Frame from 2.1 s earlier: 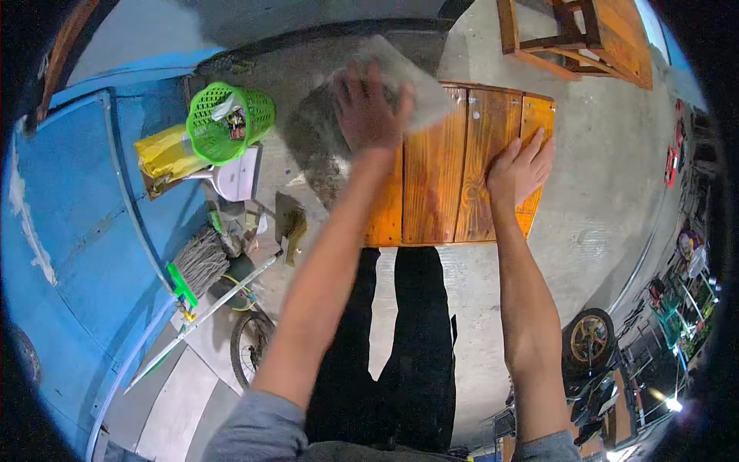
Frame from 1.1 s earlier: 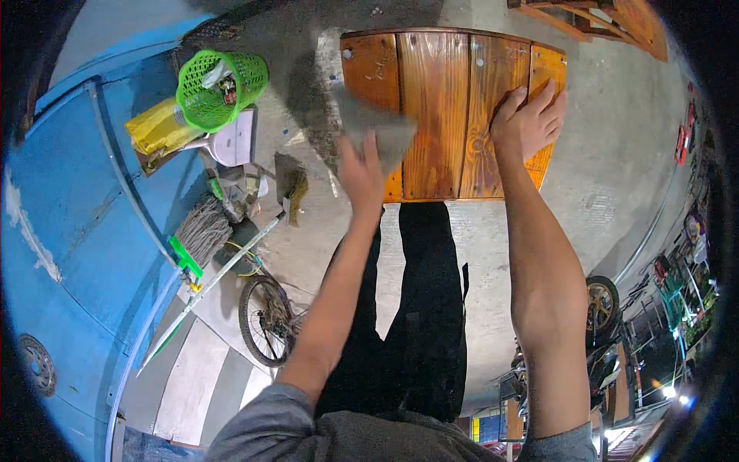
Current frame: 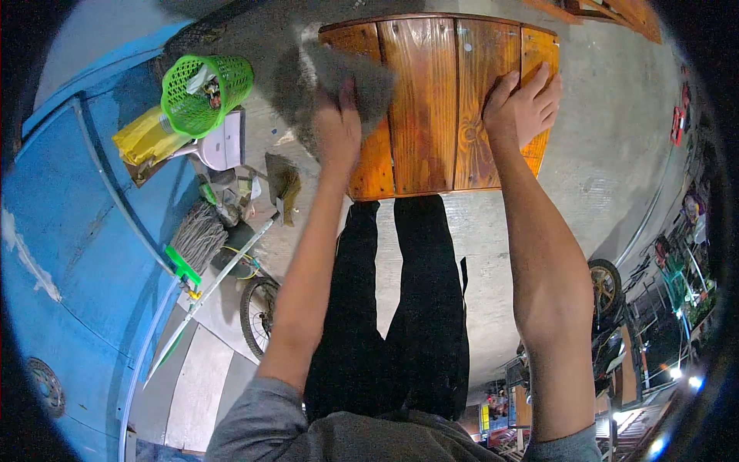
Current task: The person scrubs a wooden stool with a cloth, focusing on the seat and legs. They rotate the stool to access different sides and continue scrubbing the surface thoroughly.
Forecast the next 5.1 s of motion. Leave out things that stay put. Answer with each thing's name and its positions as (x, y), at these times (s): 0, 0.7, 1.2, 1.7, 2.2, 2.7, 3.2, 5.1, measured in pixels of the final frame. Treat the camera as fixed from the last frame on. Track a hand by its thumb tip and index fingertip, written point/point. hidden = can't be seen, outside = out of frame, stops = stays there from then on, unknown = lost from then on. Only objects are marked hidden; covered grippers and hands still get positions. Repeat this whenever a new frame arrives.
grey cleaning cloth: (356, 88) (354, 121) (360, 145) (337, 26) (366, 194) (394, 189) (340, 187) (496, 155)
left hand: (350, 84)/(329, 79) (351, 117)/(329, 109) (366, 154)/(326, 137) (324, 11)/(291, 10) (353, 197)/(342, 189) (380, 194)/(382, 184) (340, 192)/(348, 183) (489, 198)/(499, 187)
right hand: (513, 72)/(548, 65) (508, 72)/(545, 63) (507, 71)/(545, 63) (504, 68)/(541, 59) (506, 72)/(543, 64) (503, 69)/(540, 60) (506, 74)/(541, 65) (525, 150)/(510, 141)

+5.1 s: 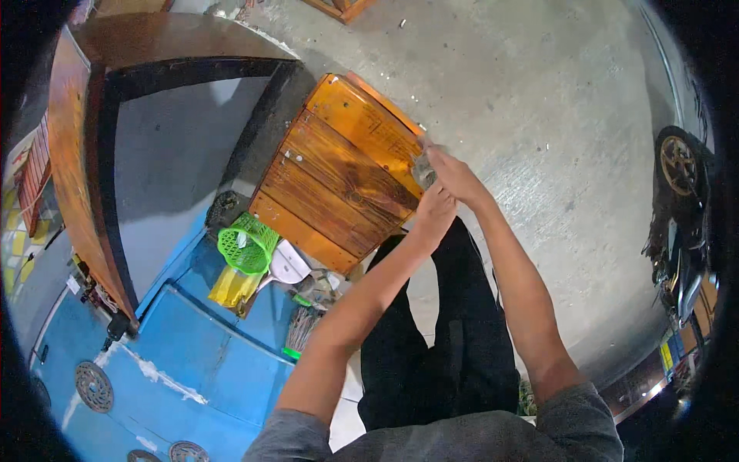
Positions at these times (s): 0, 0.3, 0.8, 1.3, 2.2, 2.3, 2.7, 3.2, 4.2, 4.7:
grey cleaning cloth: (424, 171) (438, 180) (356, 260) (414, 156) (349, 246) (360, 241) (402, 171) (400, 186) (409, 179) (408, 182)
left hand: (448, 205)/(451, 190) (333, 224)/(309, 208) (296, 177)/(253, 184) (289, 182)/(252, 190) (299, 179)/(257, 186) stops
right hand: (434, 151)/(431, 148) (438, 182)/(449, 175) (354, 258)/(371, 249) (404, 165)/(425, 148) (337, 260)/(324, 240) (351, 252)/(342, 227) (384, 166)/(402, 144) (386, 202)/(392, 173) (393, 174)/(419, 158) (393, 194)/(415, 177)

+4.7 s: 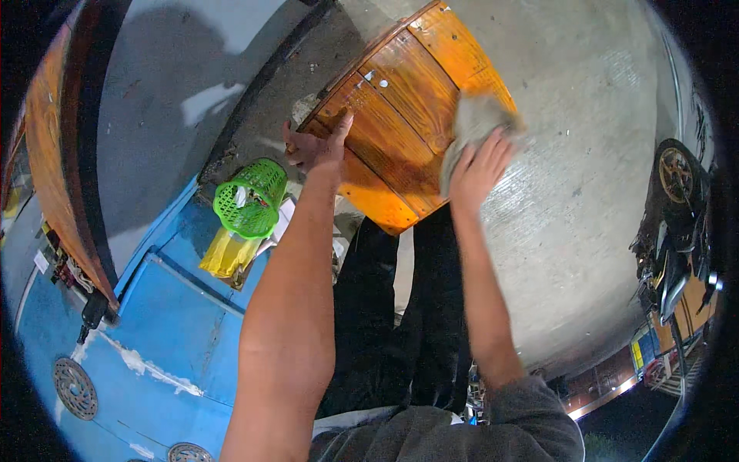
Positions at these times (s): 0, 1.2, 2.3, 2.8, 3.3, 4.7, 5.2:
grey cleaning cloth: (479, 136) (430, 172) (451, 53) (481, 153) (458, 120) (433, 48) (409, 67)
left hand: (347, 119)/(282, 126) (357, 121)/(288, 125) (365, 115)/(294, 123) stops
right hand: (461, 147)/(487, 133) (415, 192)/(410, 161) (422, 61)/(441, 17) (485, 174)/(462, 157) (461, 139)/(445, 112) (420, 89)/(424, 64) (400, 83)/(394, 49)

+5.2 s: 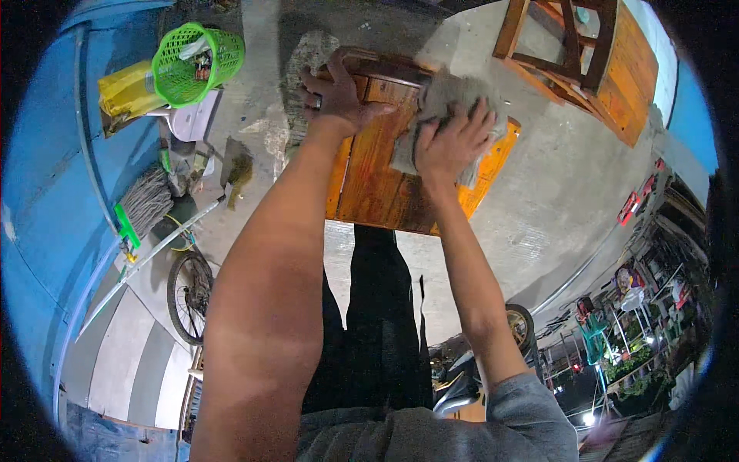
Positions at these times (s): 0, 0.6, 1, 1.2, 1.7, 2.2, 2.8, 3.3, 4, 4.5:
grey cleaning cloth: (450, 127) (453, 169) (408, 190) (416, 191) (407, 201) (471, 125) (464, 151) (442, 207) (405, 201) (378, 171)
left hand: (388, 112)/(335, 54) (389, 114)/(332, 56) (389, 114)/(331, 55) (389, 114)/(325, 57) (390, 113)/(335, 55) (391, 110)/(333, 53) (385, 107)/(328, 54) (387, 108)/(330, 49) (379, 95)/(330, 40) (378, 79)/(326, 49)
right hand: (432, 126)/(458, 108) (438, 165)/(465, 147) (391, 189)/(400, 166) (396, 191)/(406, 167) (386, 200)/(399, 177) (461, 117)/(489, 98) (450, 147)/(471, 124) (429, 213)/(444, 193) (386, 218)/(393, 195) (360, 173)/(375, 147)

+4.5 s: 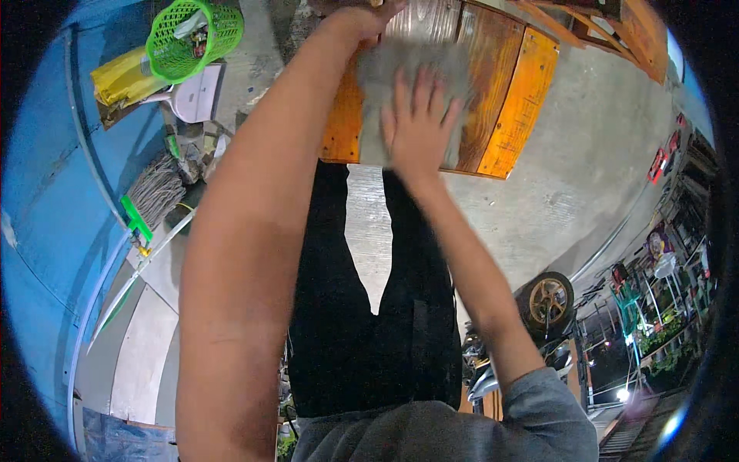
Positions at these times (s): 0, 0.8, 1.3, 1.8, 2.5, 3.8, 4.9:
grey cleaning cloth: (413, 102) (409, 55) (389, 31) (352, 119) (359, 107) (389, 147) (451, 77)
left hand: (399, 9)/outside outside outside outside (277, 18)/(281, 19) (334, 26)/(321, 29) (325, 15)/(324, 40)
right hand: (392, 106)/(407, 73) (375, 56)/(391, 24) (366, 14)/outside (325, 141)/(321, 122) (327, 125)/(322, 101) (368, 166)/(379, 137) (433, 54)/(459, 29)

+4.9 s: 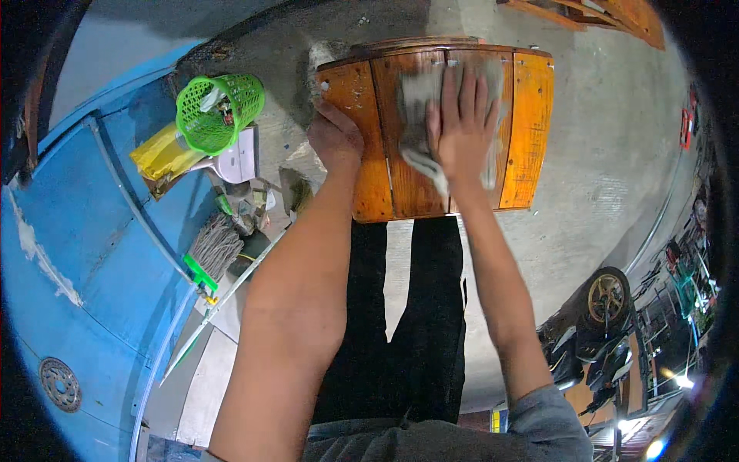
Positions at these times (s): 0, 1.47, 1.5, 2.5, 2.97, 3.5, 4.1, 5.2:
grey cleaning cloth: (451, 125) (459, 155) (459, 141) (436, 98) (452, 160) (462, 186) (437, 172) (485, 90)
right hand: (430, 106)/(447, 73) (436, 130)/(456, 96) (436, 112)/(455, 78) (407, 76)/(424, 40) (429, 168)/(416, 137) (445, 196)/(435, 170) (416, 172)/(412, 139) (476, 61)/(501, 40)

